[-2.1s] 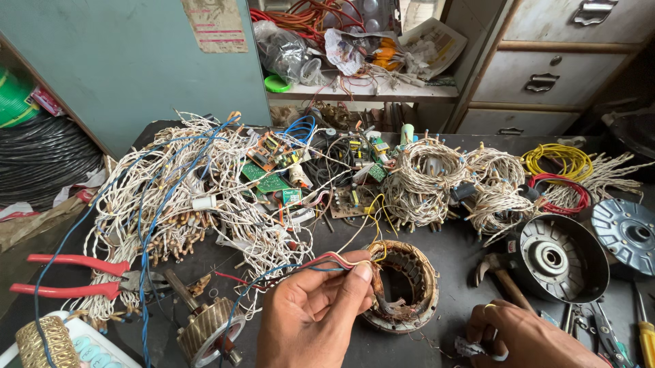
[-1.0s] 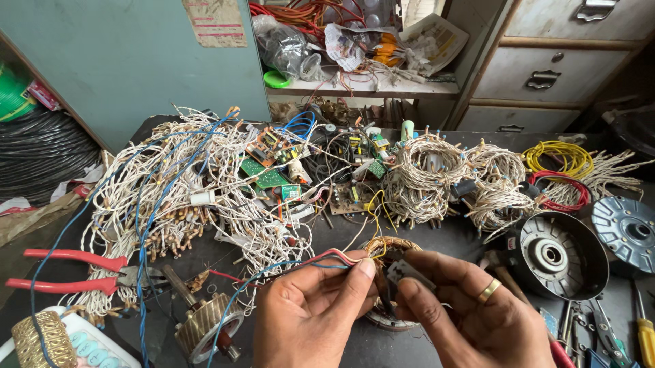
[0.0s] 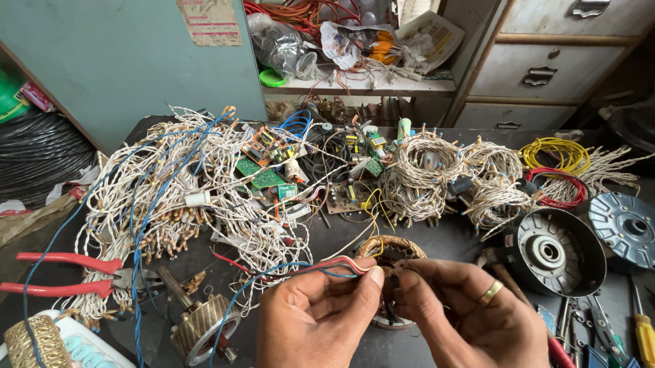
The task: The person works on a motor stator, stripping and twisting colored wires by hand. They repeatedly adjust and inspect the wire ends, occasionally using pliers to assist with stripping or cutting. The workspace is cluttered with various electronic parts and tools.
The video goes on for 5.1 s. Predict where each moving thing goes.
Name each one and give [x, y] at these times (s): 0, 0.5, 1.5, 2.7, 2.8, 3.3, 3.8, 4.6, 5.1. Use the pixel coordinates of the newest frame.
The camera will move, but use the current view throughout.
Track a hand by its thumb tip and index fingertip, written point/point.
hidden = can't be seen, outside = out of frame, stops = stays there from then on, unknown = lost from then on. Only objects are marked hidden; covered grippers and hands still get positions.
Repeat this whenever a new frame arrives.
bundle of colored stator lead wires: [350, 266] [361, 274] [345, 263] [357, 272] [357, 271] [354, 269] stops
razor blade: [399, 270] [399, 269] [398, 268] [399, 274] [401, 275] [401, 277] [401, 278] [400, 287] [398, 289]
left hand: [375, 282]/[372, 265] [384, 288]/[383, 267] [368, 277]/[365, 253] [381, 283]/[377, 261] [381, 283]/[379, 261] [378, 285]/[376, 261] stops
right hand: [413, 285]/[413, 266] [401, 296]/[408, 277] [413, 288]/[415, 262] [404, 295]/[406, 278] [407, 293]/[414, 278] [407, 300]/[412, 284] [408, 302]/[415, 285] [408, 310]/[413, 292] [406, 314]/[411, 295]

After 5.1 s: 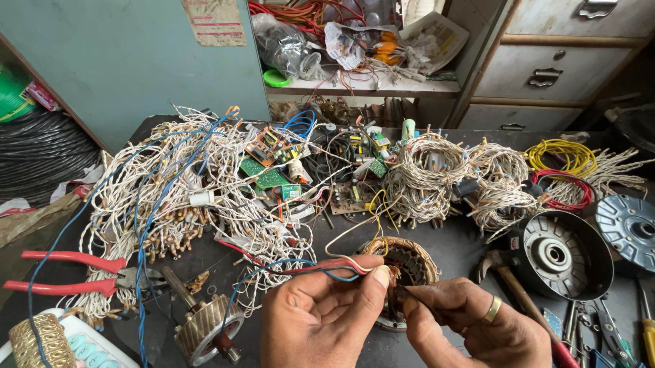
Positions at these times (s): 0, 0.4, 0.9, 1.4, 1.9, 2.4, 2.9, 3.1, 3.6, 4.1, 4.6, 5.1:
bundle of colored stator lead wires: [355, 268] [347, 263] [346, 263] [352, 265] [374, 278] [379, 276] [383, 272] [382, 270] [373, 267] [382, 280] [379, 268] [372, 269]
razor blade: [403, 290] [401, 297] [440, 325] [474, 349] hidden hidden hidden hidden hidden hidden hidden hidden
left hand: [380, 282]/[377, 263] [376, 277]/[372, 256] [373, 279]/[371, 258] [380, 282]/[378, 262] [395, 294]/[394, 273] [402, 293]/[402, 277] [398, 291]/[400, 277] [396, 291]/[402, 279] [391, 282]/[397, 273] [402, 299]/[402, 282] [403, 292]/[400, 276] [398, 289]/[392, 272]
right hand: [410, 315]/[415, 297] [423, 305]/[426, 288] [470, 339]/[472, 329] [469, 291]/[468, 284] [418, 309]/[424, 288] [435, 288]/[419, 299] [431, 284]/[414, 300] [434, 283]/[411, 294] [420, 292]/[409, 288] [425, 315]/[423, 295] [422, 295]/[418, 294] [411, 296]/[398, 281]

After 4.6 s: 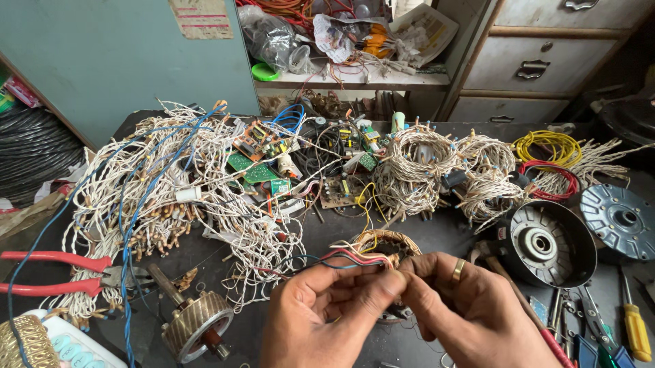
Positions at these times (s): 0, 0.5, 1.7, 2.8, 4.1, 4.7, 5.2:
left hand: [390, 282]/[388, 267] [385, 280]/[379, 263] [397, 286]/[390, 275] [393, 280]/[389, 270] [384, 287]/[375, 267] [382, 272]/[379, 273] [376, 282]/[371, 268]
right hand: [409, 285]/[406, 285] [399, 287]/[386, 272] [402, 294]/[404, 286] [406, 287]/[397, 283] [399, 291]/[396, 271] [401, 294]/[395, 273] [405, 286]/[399, 276]

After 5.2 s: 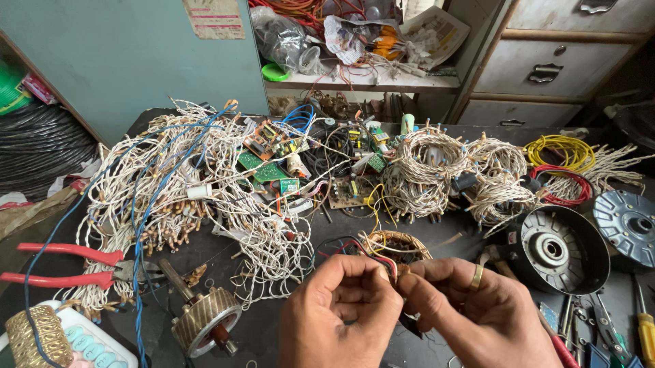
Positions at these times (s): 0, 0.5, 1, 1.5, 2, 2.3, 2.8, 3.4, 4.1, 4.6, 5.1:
left hand: [386, 284]/[381, 270] [398, 280]/[395, 268] [393, 287]/[385, 267] [396, 287]/[388, 267] [395, 292]/[386, 276] [394, 293]/[386, 278] [393, 292]/[384, 282] [395, 292]/[386, 274] [399, 292]/[393, 269] [393, 272]/[389, 282] [383, 279]/[378, 271]
right hand: [414, 289]/[408, 279] [422, 278]/[410, 278] [415, 288]/[411, 271] [419, 282]/[411, 270] [414, 295]/[411, 277] [412, 296]/[408, 277] [414, 294]/[408, 279] [418, 291]/[411, 275] [424, 280]/[412, 274] [404, 298]/[404, 279] [411, 296]/[404, 283]

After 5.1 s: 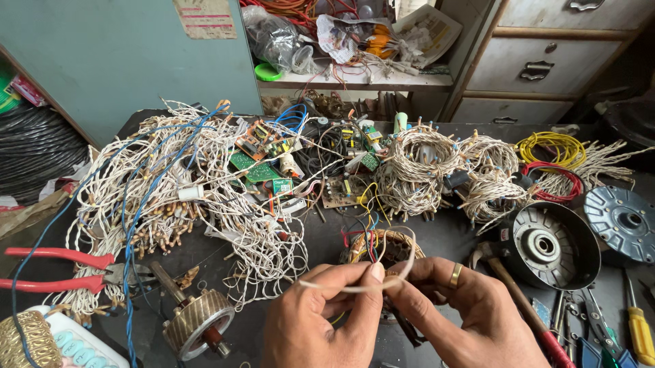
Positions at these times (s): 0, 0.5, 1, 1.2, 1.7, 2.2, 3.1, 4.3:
bundle of colored stator lead wires: [379, 258] [393, 257] [390, 250] [379, 244] [391, 243] [394, 242] [389, 248] [382, 246]
left hand: [376, 277]/[372, 269] [395, 290]/[386, 270] [388, 280]/[382, 265] [382, 266]/[376, 255] [362, 262]/[375, 236] [382, 281]/[380, 269] [375, 298]/[383, 281] [393, 289]/[393, 279]
right hand: [405, 294]/[398, 281] [412, 282]/[401, 279] [406, 274]/[399, 272] [404, 276]/[391, 251] [400, 279]/[395, 263] [411, 260]/[401, 275] [410, 267]/[396, 281] [409, 265]/[397, 275]

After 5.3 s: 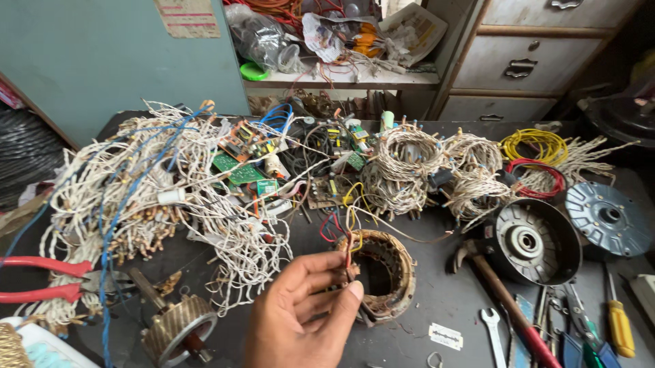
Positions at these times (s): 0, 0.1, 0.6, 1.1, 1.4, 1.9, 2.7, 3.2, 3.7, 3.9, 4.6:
bundle of colored stator lead wires: [349, 245] [346, 244] [360, 246] [380, 255] [382, 255] [364, 252] [356, 249] [352, 247] [363, 249] [366, 249] [351, 254]
razor blade: [445, 336] [445, 336] [445, 336] [445, 336] [445, 336] [445, 336] [439, 343] [416, 317] [383, 280] [371, 285] [360, 288]
left hand: [358, 287]/[345, 258] [357, 287]/[344, 258] [369, 291]/[349, 259] [370, 306]/[364, 275] [374, 309]/[370, 283] [365, 294]/[354, 259] [360, 282]/[352, 259] [349, 283]/[353, 265] [359, 281]/[358, 263] [351, 282]/[356, 259] [341, 297]/[341, 269]
right hand: [427, 315]/[427, 311] [424, 316]/[423, 310] [404, 303]/[397, 287] [392, 295]/[385, 288] [397, 297]/[393, 288] [450, 326]/[453, 318] [456, 350]/[459, 335] [474, 311]/[471, 300] [410, 285]/[404, 271] [389, 306]/[388, 284] [388, 301]/[385, 283]

